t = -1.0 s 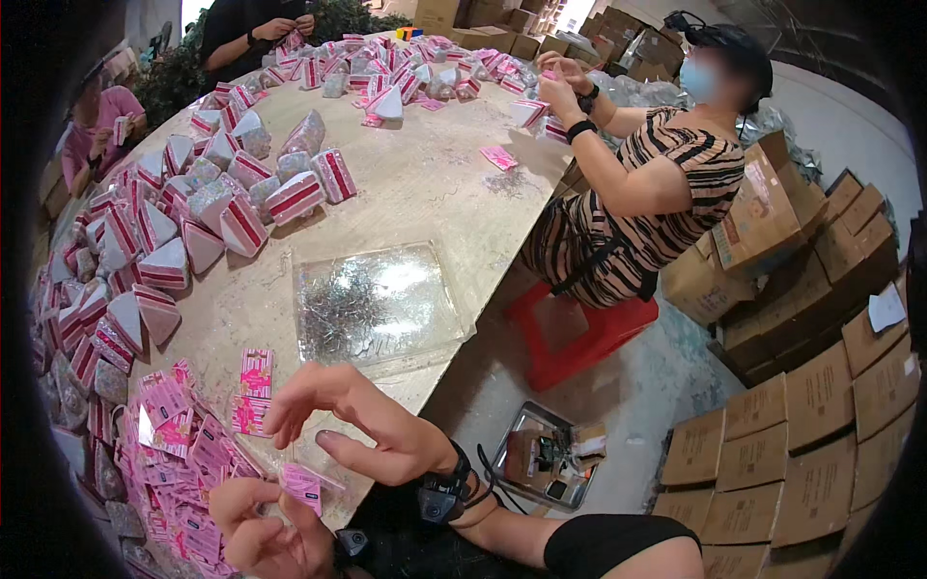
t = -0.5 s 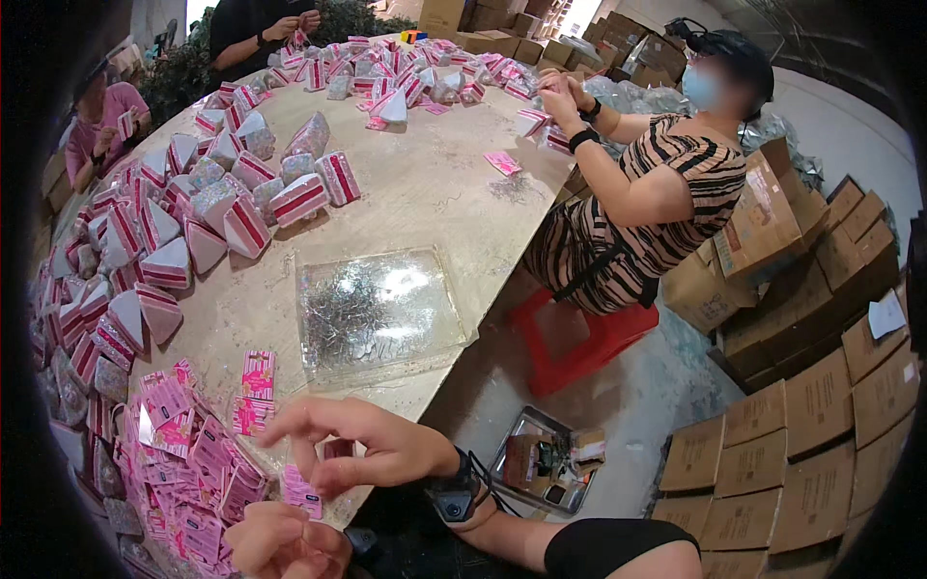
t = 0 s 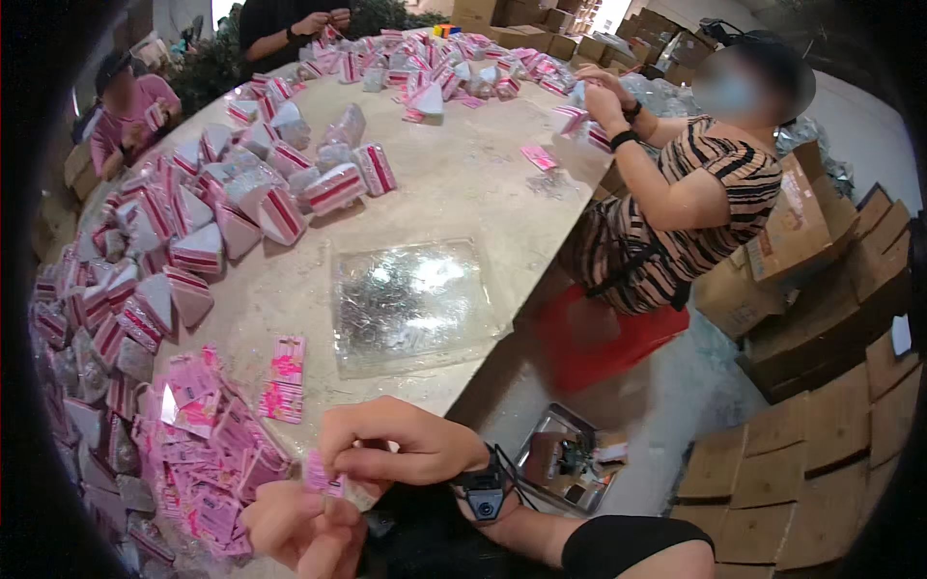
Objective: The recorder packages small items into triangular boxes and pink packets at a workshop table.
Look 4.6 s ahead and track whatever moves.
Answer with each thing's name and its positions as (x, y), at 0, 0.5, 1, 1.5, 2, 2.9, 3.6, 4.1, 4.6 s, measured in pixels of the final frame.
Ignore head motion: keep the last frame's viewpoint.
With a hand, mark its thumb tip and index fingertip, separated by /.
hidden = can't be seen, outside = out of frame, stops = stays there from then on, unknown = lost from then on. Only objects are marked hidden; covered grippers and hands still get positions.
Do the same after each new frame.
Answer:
pink and white cake-slice ornament: (281, 216) (281, 216) (281, 216) (281, 216) (281, 216) (270, 218) (379, 198) (407, 317) (387, 386)
pink paper tag with string: hidden hidden (376, 511) (418, 391) (436, 407) (491, 387) (518, 405) (475, 433) (477, 471)
left hand: (340, 499)/(330, 530) (350, 542)/(334, 547) (317, 547)/(318, 545) (351, 407)/(323, 397) (389, 385)/(379, 410) (268, 242)/(267, 188) (357, 267)/(351, 191) (385, 370)/(383, 325) (359, 414)/(356, 401)
right hand: (338, 472)/(334, 478) (375, 534)/(380, 525) (348, 529)/(339, 530) (361, 397)/(352, 376) (409, 407)/(416, 394) (463, 377)/(478, 375) (539, 355)/(549, 351) (477, 359)/(486, 358) (464, 401)/(470, 407)

